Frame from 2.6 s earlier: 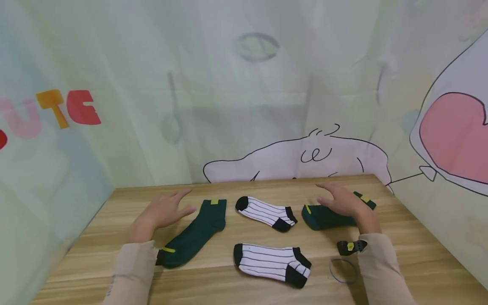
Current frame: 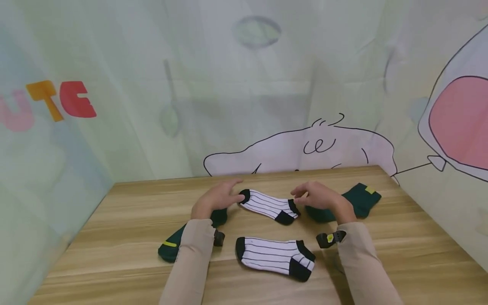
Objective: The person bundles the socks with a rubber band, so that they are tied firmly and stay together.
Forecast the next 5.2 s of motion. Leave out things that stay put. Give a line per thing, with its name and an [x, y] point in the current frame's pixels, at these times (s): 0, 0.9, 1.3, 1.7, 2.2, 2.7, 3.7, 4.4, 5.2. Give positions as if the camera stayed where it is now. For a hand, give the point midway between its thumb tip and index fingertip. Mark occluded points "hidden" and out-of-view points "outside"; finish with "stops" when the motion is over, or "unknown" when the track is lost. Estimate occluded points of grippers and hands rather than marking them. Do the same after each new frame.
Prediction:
left hand: [235, 187] [239, 195] [238, 199] [236, 201] [235, 203] [233, 204] [232, 202] [234, 200] [237, 197]

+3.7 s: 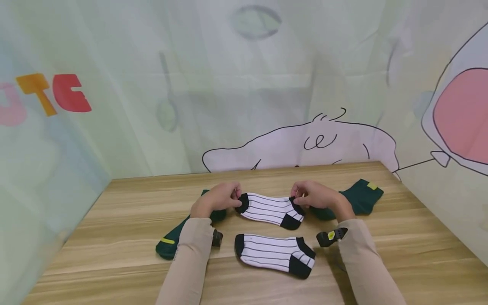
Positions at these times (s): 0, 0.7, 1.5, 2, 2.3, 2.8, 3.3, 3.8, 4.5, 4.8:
white striped sock with black toe and heel: [270, 209] [270, 208] [272, 205] [272, 205] [272, 207] [272, 211] [271, 213] [270, 217] [270, 223] [271, 228]
left hand: [231, 199] [233, 198] [236, 194] [236, 191] [236, 193] [236, 197] [234, 199] [233, 201] [232, 208] [232, 211]
right hand: [284, 199] [283, 197] [287, 196] [288, 195] [287, 196] [288, 200] [287, 202] [288, 205] [288, 210] [288, 215]

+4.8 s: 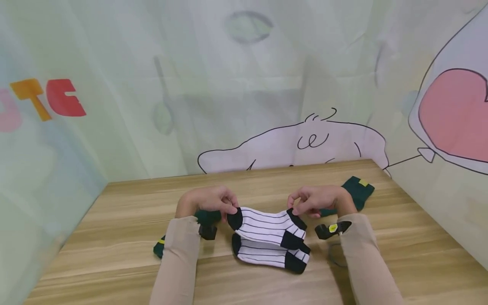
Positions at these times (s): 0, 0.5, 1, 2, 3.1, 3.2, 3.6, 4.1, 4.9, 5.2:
white striped sock with black toe and heel: [266, 226] [266, 230] [268, 241] [268, 245] [269, 247] [269, 246] [269, 238] [266, 227] [260, 211] [257, 211]
white striped sock with black toe and heel: [270, 254] [270, 254] [270, 254] [270, 254] [266, 258] [266, 256] [268, 249] [266, 235] [260, 219] [258, 219]
left hand: [228, 210] [228, 213] [230, 222] [229, 226] [235, 229] [235, 228] [236, 222] [233, 215] [226, 202] [225, 201]
right hand: [283, 213] [284, 218] [285, 227] [282, 230] [282, 236] [282, 235] [283, 227] [276, 211] [270, 192] [269, 192]

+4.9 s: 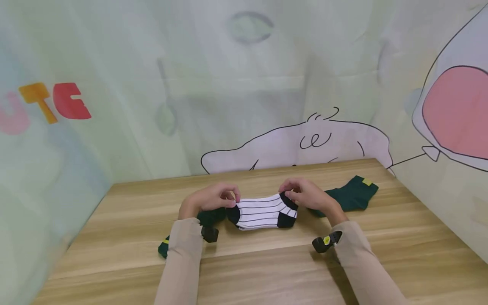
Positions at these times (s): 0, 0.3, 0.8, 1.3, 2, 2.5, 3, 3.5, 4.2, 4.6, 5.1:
white striped sock with black toe and heel: [262, 219] [260, 219] [259, 219] [259, 219] [258, 220] [258, 220] [249, 223] stops
left hand: [229, 202] [228, 201] [228, 200] [225, 200] [224, 204] [218, 204] [206, 202] [196, 205] [182, 210] [177, 212] [173, 220]
right hand: [273, 192] [272, 192] [271, 193] [270, 193] [270, 195] [269, 193] [267, 191] [247, 187] [216, 178] [208, 175] [203, 184]

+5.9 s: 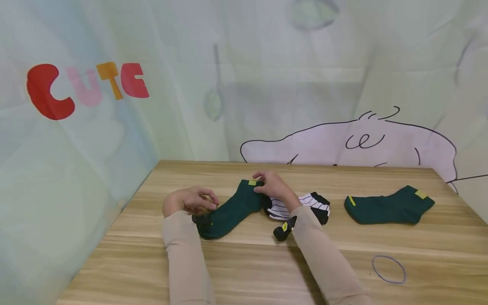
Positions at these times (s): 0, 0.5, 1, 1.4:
dark green sock with yellow marks: [235, 209] [235, 208] [237, 203] [240, 199]
right hand: [244, 183] [248, 187] [251, 178] [252, 174]

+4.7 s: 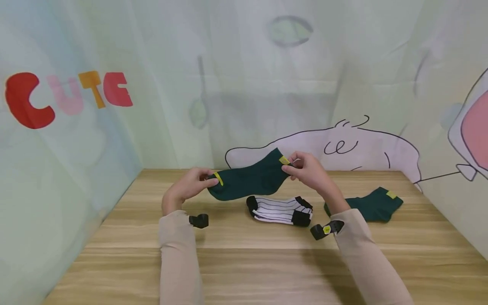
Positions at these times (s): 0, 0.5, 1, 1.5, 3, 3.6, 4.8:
dark green sock with yellow marks: [251, 179] [262, 182] [267, 185] [271, 189] [272, 197] [273, 202] [272, 207]
left hand: [209, 181] [219, 178] [223, 179] [226, 179] [227, 180] [227, 186] [227, 197]
right hand: [276, 167] [290, 177] [294, 180] [299, 184] [300, 194] [300, 198] [300, 204]

